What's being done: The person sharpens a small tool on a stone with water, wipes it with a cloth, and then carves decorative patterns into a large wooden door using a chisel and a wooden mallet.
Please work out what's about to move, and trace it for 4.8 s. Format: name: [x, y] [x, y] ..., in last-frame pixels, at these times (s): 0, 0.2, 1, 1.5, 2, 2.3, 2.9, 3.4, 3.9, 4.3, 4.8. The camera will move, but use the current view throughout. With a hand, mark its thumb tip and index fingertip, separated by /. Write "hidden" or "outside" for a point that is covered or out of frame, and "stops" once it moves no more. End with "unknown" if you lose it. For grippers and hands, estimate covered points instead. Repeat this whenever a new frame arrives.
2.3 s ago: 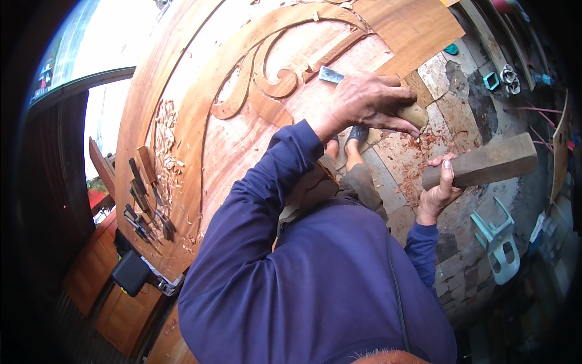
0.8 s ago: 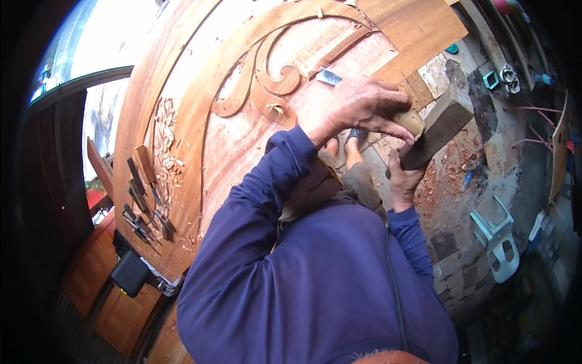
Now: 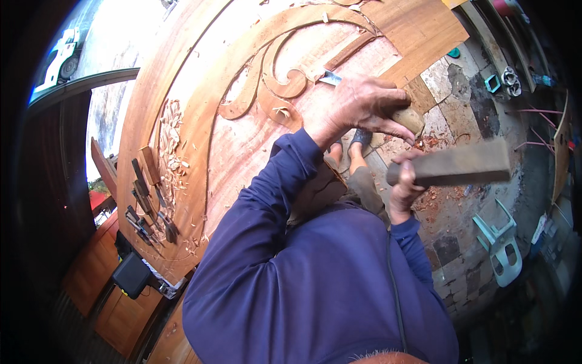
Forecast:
wood-handled flat chisel: [373, 102] [370, 97] [368, 104] [372, 110] [368, 105] [367, 102] [393, 93] [392, 93] [388, 93] [387, 89] [376, 81]
left hand: [405, 139]/[403, 104] [410, 138]/[399, 103] [405, 147]/[399, 110] [409, 149]/[402, 115] [406, 151]/[394, 114] [405, 146]/[393, 110] [426, 140]/[419, 104] [424, 141]/[420, 104] [421, 141]/[415, 105] [423, 136]/[416, 100] [417, 127]/[403, 85]
right hand: [399, 160]/[408, 151] [399, 158]/[406, 151] [398, 163]/[416, 151] [402, 165]/[412, 157] [394, 166]/[407, 158] [396, 165]/[408, 156] [414, 167]/[428, 161] [447, 162]/[464, 154] [413, 157]/[424, 149] [434, 157]/[437, 146] [397, 147]/[405, 139]

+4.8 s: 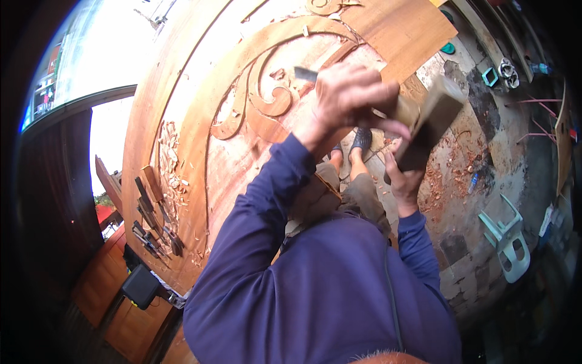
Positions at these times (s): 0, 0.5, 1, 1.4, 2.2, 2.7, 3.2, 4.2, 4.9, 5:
wood-handled flat chisel: [359, 94] [375, 106] [372, 103] [371, 98] [365, 107] [367, 101] [368, 104] [360, 100] [365, 107] [353, 102]
left hand: [404, 138]/[388, 95] [418, 152]/[401, 117] [416, 146]/[400, 113] [413, 143]/[397, 106] [404, 148]/[397, 113] [402, 135]/[385, 102] [412, 146]/[399, 110] [409, 139]/[385, 105] [410, 148]/[388, 115] [403, 135]/[377, 106]
right hand: [390, 156]/[398, 148] [435, 168]/[443, 158] [425, 167]/[428, 156] [388, 153]/[392, 144] [391, 160]/[397, 150] [391, 156]/[400, 145] [421, 160]/[430, 143] [390, 159]/[401, 144] [395, 164]/[402, 152] [386, 156]/[393, 146]

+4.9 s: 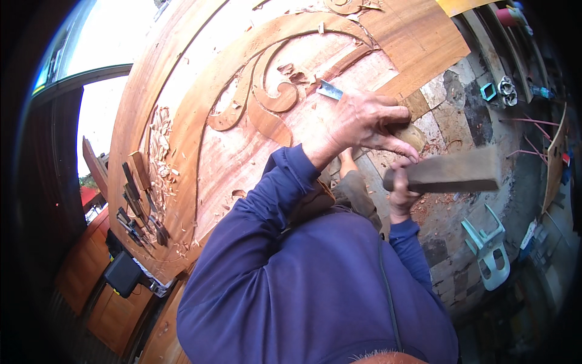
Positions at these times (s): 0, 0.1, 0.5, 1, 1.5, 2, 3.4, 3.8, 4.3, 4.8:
wood-handled flat chisel: [372, 114] [360, 107] [384, 129] [395, 101] [394, 103] [396, 98] [394, 107] [390, 99] [390, 99] [367, 95]
left hand: [412, 159]/[393, 124] [406, 146]/[384, 114] [410, 180]/[414, 139] [420, 148]/[421, 111] [417, 149]/[421, 115] [421, 142]/[424, 109] [422, 157]/[425, 122] [419, 145]/[419, 108] [417, 140]/[416, 104] [410, 139]/[406, 99]
right hand: [391, 170]/[399, 160] [383, 162]/[391, 152] [401, 177]/[414, 169] [430, 172]/[442, 166] [448, 165]/[456, 158] [399, 148]/[413, 140] [421, 170]/[431, 160] [407, 156]/[416, 148] [414, 157]/[420, 151] [393, 149]/[403, 145]

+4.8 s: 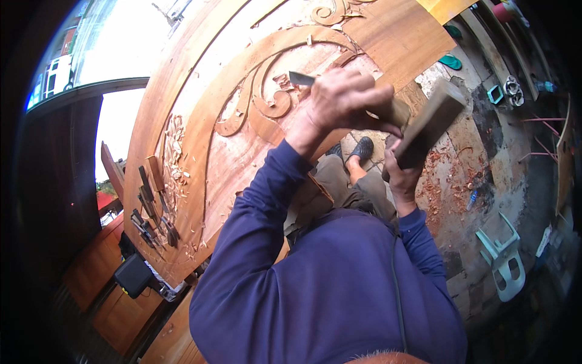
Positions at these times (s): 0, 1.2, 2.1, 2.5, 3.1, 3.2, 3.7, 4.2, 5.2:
wood-handled flat chisel: [351, 96] [371, 97] [367, 112] [357, 100] [371, 102] [372, 103] [373, 105] [362, 91] [399, 89]
left hand: [396, 135]/[388, 97] [408, 139]/[400, 103] [398, 153]/[393, 120] [397, 140]/[380, 110] [405, 145]/[396, 110] [407, 147]/[394, 112] [407, 146]/[394, 112] [403, 128]/[385, 100] [434, 130]/[420, 98]
right hand: [388, 151]/[398, 146] [392, 154]/[401, 146] [403, 169]/[419, 154] [386, 159]/[397, 150] [412, 168]/[430, 154] [403, 164]/[420, 149] [402, 155]/[412, 151] [394, 151]/[410, 140] [434, 164]/[451, 157]

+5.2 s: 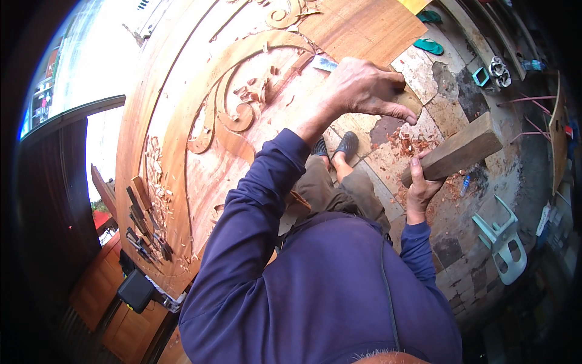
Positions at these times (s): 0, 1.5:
right hand: [415, 160]/[434, 151] [397, 145]/[409, 135]

